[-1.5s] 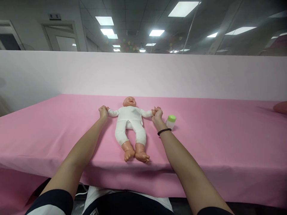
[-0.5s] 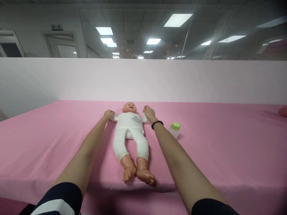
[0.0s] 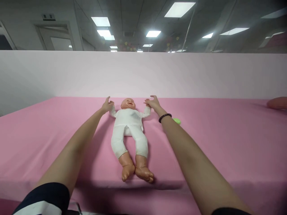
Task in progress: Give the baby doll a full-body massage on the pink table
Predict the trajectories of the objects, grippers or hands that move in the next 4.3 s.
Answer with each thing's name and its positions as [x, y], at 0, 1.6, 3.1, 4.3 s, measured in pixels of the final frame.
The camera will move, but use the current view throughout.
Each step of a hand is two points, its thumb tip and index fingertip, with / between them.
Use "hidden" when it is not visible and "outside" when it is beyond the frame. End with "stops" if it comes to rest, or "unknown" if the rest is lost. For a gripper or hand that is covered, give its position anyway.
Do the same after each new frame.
left hand: [113, 102]/[111, 98] [112, 107]/[112, 109] [109, 107]/[109, 111] [110, 114]/[111, 110]

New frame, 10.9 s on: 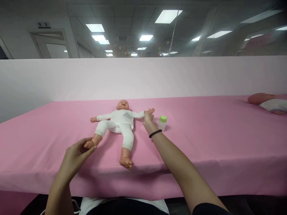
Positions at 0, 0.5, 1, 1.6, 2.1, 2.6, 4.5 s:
left hand: [96, 145]/[93, 139] [112, 124]/[111, 124] [102, 135]/[100, 130] [103, 150]/[99, 143] [92, 155]/[99, 148] [99, 116]/[95, 115] [104, 110]/[102, 108]
right hand: [144, 111]/[148, 107] [129, 115]/[126, 108] [140, 109]/[143, 103] [145, 110]/[150, 107] [136, 114]/[141, 114] [124, 161]/[127, 150] [138, 150]/[134, 143]

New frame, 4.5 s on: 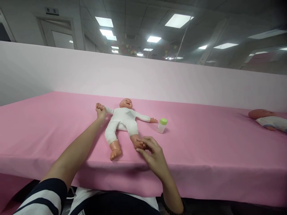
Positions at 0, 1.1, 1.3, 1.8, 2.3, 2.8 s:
left hand: [106, 106]/[104, 103] [118, 114]/[121, 108] [110, 109]/[108, 105] [116, 110]/[115, 106] [102, 106]/[100, 105] [117, 115]/[119, 110]
right hand: [138, 147]/[135, 140] [131, 127]/[126, 122] [135, 140]/[133, 132] [131, 132]/[128, 124] [139, 152]/[135, 144] [124, 126]/[122, 119]

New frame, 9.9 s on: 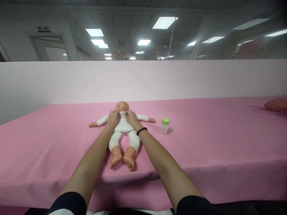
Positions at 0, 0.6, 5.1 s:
right hand: [126, 114]/[125, 115] [125, 117]/[125, 118] [127, 122]/[128, 122]

